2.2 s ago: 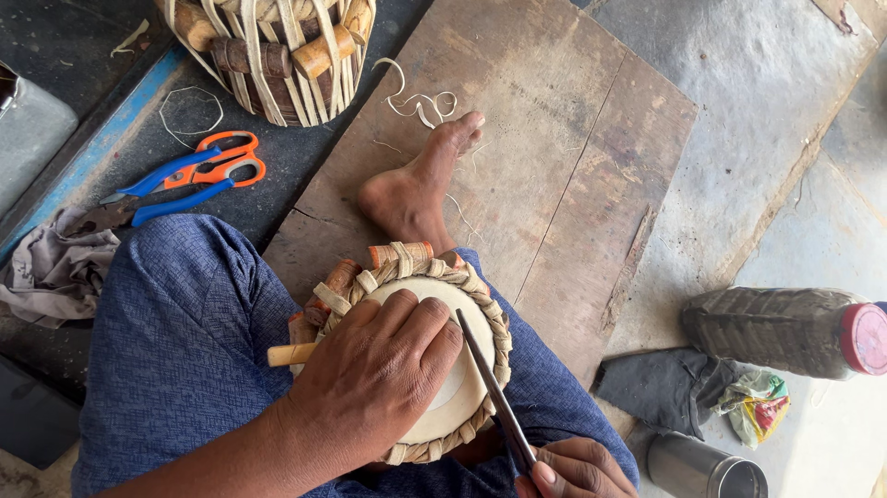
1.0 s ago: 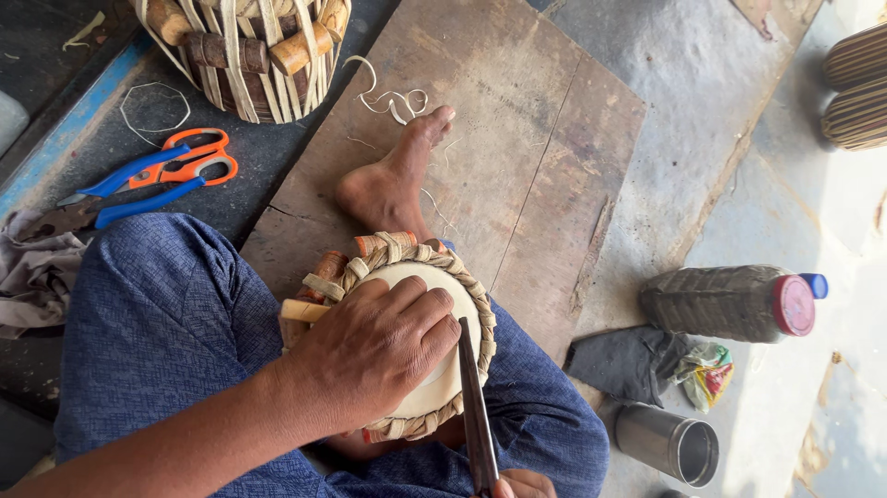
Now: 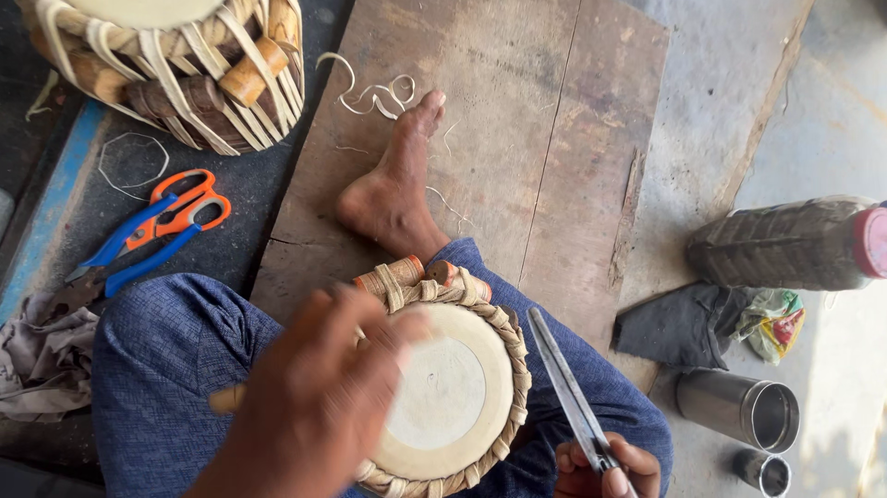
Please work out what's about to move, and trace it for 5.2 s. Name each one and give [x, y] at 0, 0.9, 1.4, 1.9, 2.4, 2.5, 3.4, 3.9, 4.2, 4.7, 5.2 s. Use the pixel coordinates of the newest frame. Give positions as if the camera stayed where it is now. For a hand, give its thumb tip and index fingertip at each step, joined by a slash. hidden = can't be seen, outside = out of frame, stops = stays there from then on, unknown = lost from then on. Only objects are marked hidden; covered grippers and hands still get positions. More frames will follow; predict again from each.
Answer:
small tabla drum with reddish tuning pegs: [427, 387] [409, 378] [408, 381] [401, 385] [397, 389] [403, 383] [430, 380] [400, 376] stops
long metal blade with wooden handle: [585, 422] [523, 417] [524, 417] [522, 428] [536, 391] [541, 365] [553, 298] [560, 421] [521, 422] [515, 421] [508, 428]
flat wooden stick: [233, 398] [283, 423] [284, 415] [287, 400] [378, 256] [365, 258] [312, 346] [278, 401] [282, 398] [280, 395] [283, 381]
left hand: [391, 367]/[415, 319] [440, 395]/[439, 340] [441, 395]/[441, 341] [440, 394]/[441, 348] [364, 257]/[372, 235] [345, 281]/[353, 256] [345, 345]/[352, 314] [414, 372]/[424, 328] [425, 383]/[438, 332] [429, 385]/[434, 334] [431, 380]/[431, 347]
right hand: [617, 472]/[621, 452] [540, 447]/[563, 438] [540, 460]/[563, 445] [543, 467]/[558, 467] [559, 436]/[559, 396] [557, 400]/[557, 366] [573, 323]/[573, 299] [571, 474]/[600, 429] [526, 463]/[560, 455] [518, 452]/[544, 443] [513, 461]/[536, 453]

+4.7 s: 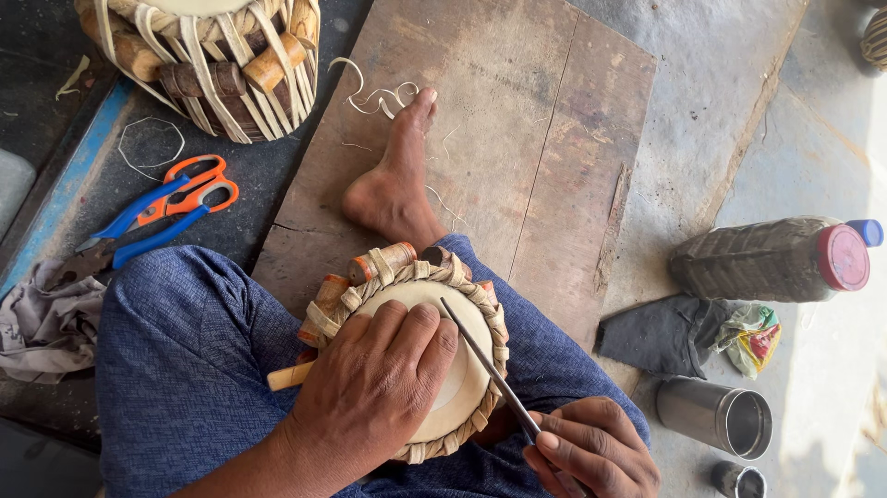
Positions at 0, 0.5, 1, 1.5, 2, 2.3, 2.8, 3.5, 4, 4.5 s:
small tabla drum with reddish tuning pegs: [413, 360] [407, 360] [407, 362] [402, 362] [396, 360] [407, 365] [432, 357] [438, 357] [451, 375] [440, 371]
long metal blade with wooden handle: [518, 409] [511, 417] [507, 424] [504, 432] [495, 449] [556, 433] [532, 284] [572, 266] [581, 406] [577, 400]
flat wooden stick: [295, 375] [297, 362] [300, 355] [304, 346] [310, 328] [260, 286] hidden hidden [283, 399] [281, 396]
left hand: [437, 370]/[443, 321] [439, 365]/[439, 333] [441, 374]/[450, 334] [442, 376]/[448, 344] [444, 375]/[446, 351] [413, 285]/[424, 270] [344, 331]/[344, 305] [356, 385]/[343, 348] [443, 392]/[436, 297] [438, 380]/[429, 309]
right hand: [521, 441]/[547, 428] [515, 451]/[539, 438] [511, 462]/[538, 451] [499, 475]/[530, 468] [493, 495]/[515, 487] [580, 471]/[573, 443] [553, 303]/[551, 283] [582, 273]/[583, 261] [589, 408]/[589, 398] [580, 401]/[581, 390]

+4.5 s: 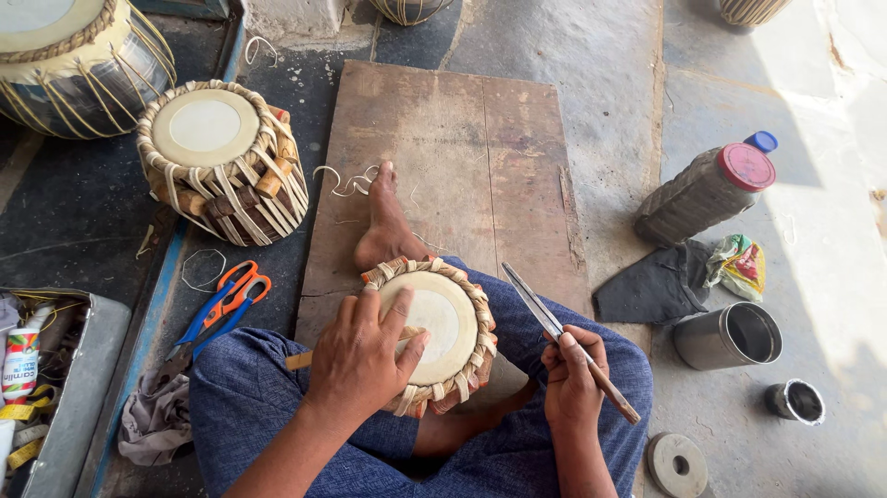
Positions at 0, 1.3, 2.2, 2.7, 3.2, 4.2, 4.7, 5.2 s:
long metal blade with wooden handle: [568, 342] [575, 417] [599, 431] [596, 448] [529, 376] [524, 341] [521, 348] [569, 238]
flat wooden stick: [305, 360] hidden [201, 371] stops
left hand: [426, 340]/[401, 290] [270, 330]/[241, 327] [414, 425]/[365, 339] [416, 429]/[404, 352] [404, 324]/[395, 273] [399, 270]/[412, 260] [394, 276]/[406, 265] [364, 210]/[363, 209]
right hand: [570, 340]/[569, 333] [589, 443]/[590, 438] [609, 441]/[607, 425] [607, 427]/[602, 402] [514, 373]/[506, 352] [447, 338]/[419, 312] [444, 347]/[421, 323] [530, 224]/[526, 212]

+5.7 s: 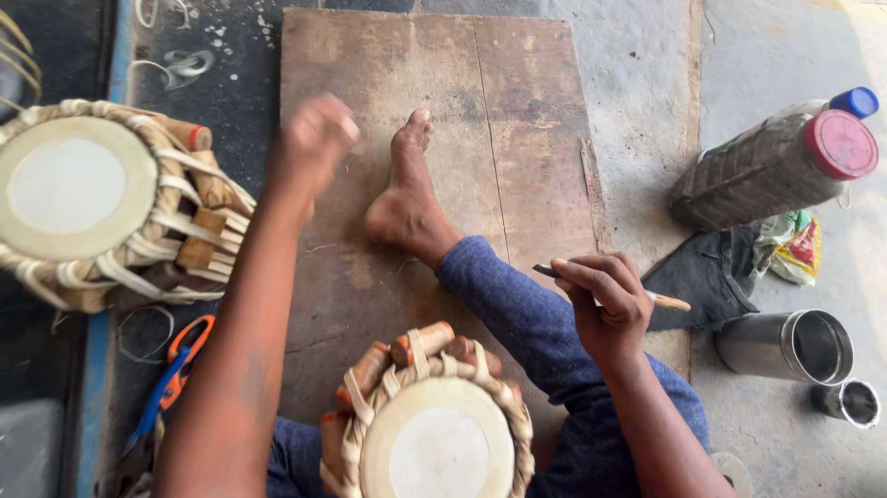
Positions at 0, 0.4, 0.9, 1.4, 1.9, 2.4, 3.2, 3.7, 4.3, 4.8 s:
small tabla drum with reddish tuning pegs: [437, 436] [438, 408] [423, 436] [423, 429] [416, 433] [415, 419] [425, 426] [421, 423] [424, 431] [444, 433]
long metal blade with wooden handle: [610, 288] [610, 431] [566, 469] [555, 468] [563, 473] [571, 497] [552, 475] [542, 433] [555, 455] outside
left hand: [351, 130]/[339, 110] [429, 336]/[444, 316] [406, 361]/[418, 343] [402, 357]/[414, 340] [392, 360]/[414, 345] [397, 342]/[409, 310] [413, 330]/[430, 327] [411, 332]/[432, 328] [410, 331]/[433, 328] [345, 367]/[369, 342]
right hand: [557, 273]/[557, 261] [530, 421]/[508, 409] [463, 456]/[418, 445] [460, 458]/[411, 446] [448, 480]/[411, 456] [500, 464]/[501, 440] [441, 450]/[401, 440] [446, 447]/[400, 435] [439, 453]/[403, 447] [588, 491]/[583, 455]

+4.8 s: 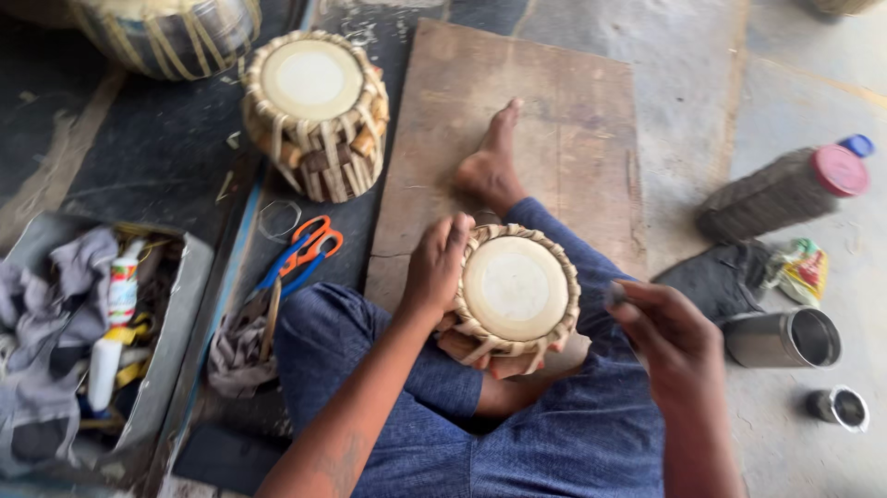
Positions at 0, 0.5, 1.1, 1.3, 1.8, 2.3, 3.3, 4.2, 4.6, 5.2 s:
long metal blade with wooden handle: [663, 325] [640, 337] [614, 293] [604, 275] [598, 291] [601, 358] [623, 303] [609, 310] [605, 304] [619, 328]
left hand: [463, 218]/[468, 223] [499, 207]/[501, 212] [497, 220]/[499, 225] [498, 222]/[500, 226] [497, 223]/[499, 227] [484, 223]/[489, 227] [528, 230]/[523, 230] [524, 227]/[516, 232] [524, 232]/[514, 237] [497, 227]/[491, 231]
right hand: [624, 311]/[621, 290] [590, 321]/[583, 299] [530, 289]/[504, 269] [529, 291]/[500, 273] [517, 288]/[495, 273] [547, 337]/[544, 318] [540, 302]/[515, 281] [535, 304]/[501, 275] [528, 303]/[499, 279] [565, 303]/[562, 282]

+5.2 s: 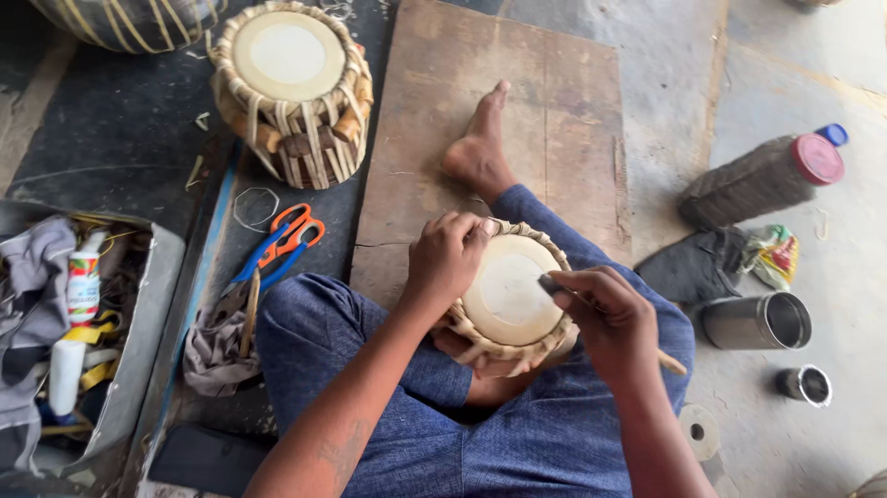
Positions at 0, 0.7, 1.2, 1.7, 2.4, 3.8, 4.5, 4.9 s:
long metal blade with wooden handle: [613, 325] [614, 314] [610, 291] [609, 317] [615, 295] [643, 337] [638, 332] [620, 325]
left hand: [487, 218]/[480, 222] [524, 232]/[528, 229] [527, 230]/[526, 227] [526, 232]/[524, 229] [527, 232]/[525, 227] [500, 228]/[495, 227] [522, 206]/[509, 201] [543, 224]/[534, 224]
right hand: [557, 298]/[555, 278] [523, 300]/[515, 284] [530, 299]/[501, 275] [527, 304]/[499, 279] [530, 302]/[504, 279] [585, 300]/[588, 279] [576, 305]/[577, 283] [554, 309]/[552, 287]

